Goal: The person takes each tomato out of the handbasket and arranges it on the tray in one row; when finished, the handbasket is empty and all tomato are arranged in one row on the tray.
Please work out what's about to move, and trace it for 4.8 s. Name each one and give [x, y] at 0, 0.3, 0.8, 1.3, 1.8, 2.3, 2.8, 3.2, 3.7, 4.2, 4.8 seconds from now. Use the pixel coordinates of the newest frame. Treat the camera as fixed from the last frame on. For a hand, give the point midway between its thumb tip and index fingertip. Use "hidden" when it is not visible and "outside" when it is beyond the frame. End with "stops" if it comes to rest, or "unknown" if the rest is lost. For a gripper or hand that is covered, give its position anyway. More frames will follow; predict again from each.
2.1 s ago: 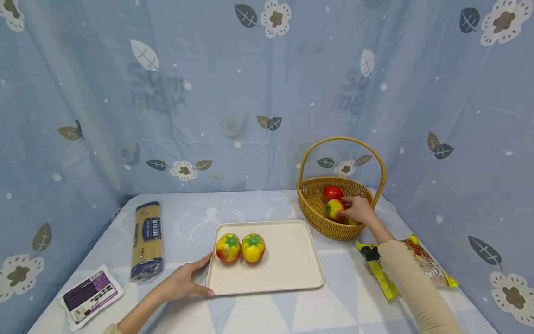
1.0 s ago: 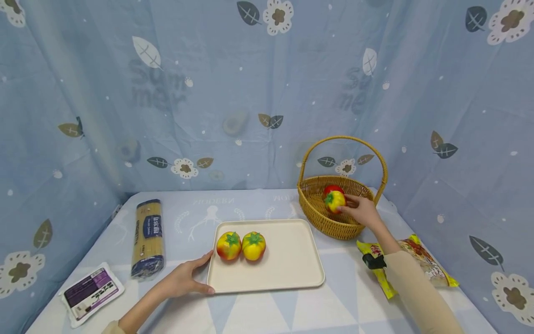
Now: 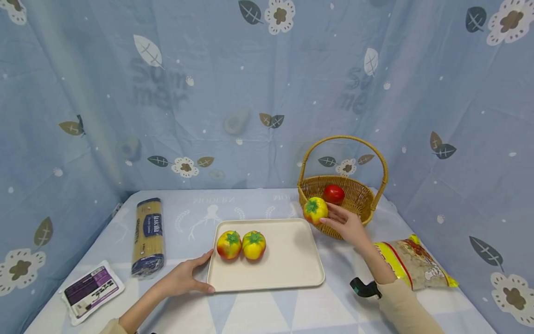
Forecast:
yellow-red tomato: [315, 211] [307, 217] [291, 235] [283, 246] [284, 246] [286, 245] [280, 246] stops
right hand: [322, 211] [314, 218] [297, 233] [288, 243] [289, 242] [290, 244] [284, 245] [282, 245] [281, 244] [283, 244] [286, 244]

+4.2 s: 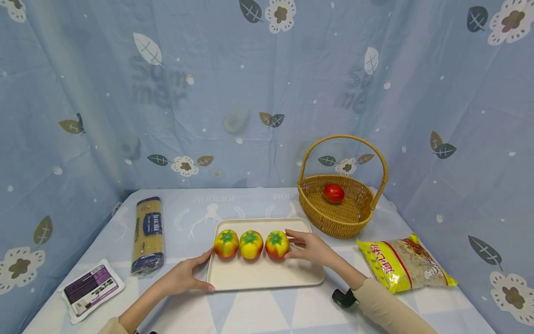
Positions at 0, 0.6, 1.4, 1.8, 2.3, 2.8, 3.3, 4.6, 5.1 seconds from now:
right hand: [283, 244] [286, 243] [298, 221] [306, 212] [313, 202] [321, 194] [327, 189] stops

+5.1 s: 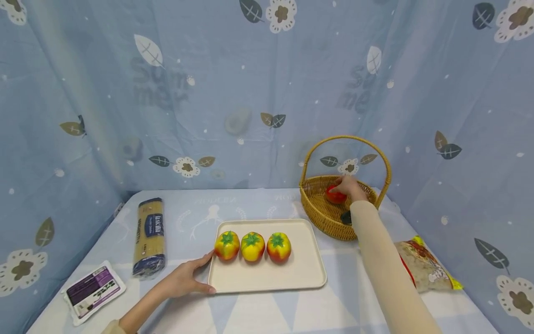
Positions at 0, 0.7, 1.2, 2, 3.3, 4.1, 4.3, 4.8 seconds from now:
yellow-red tomato: [336, 194] [335, 194] [335, 192] [327, 188] [324, 198] [314, 217] [312, 226] [307, 234]
right hand: [332, 187] [333, 191] [331, 190] [324, 185] [325, 198] [317, 218] [314, 225] [309, 233]

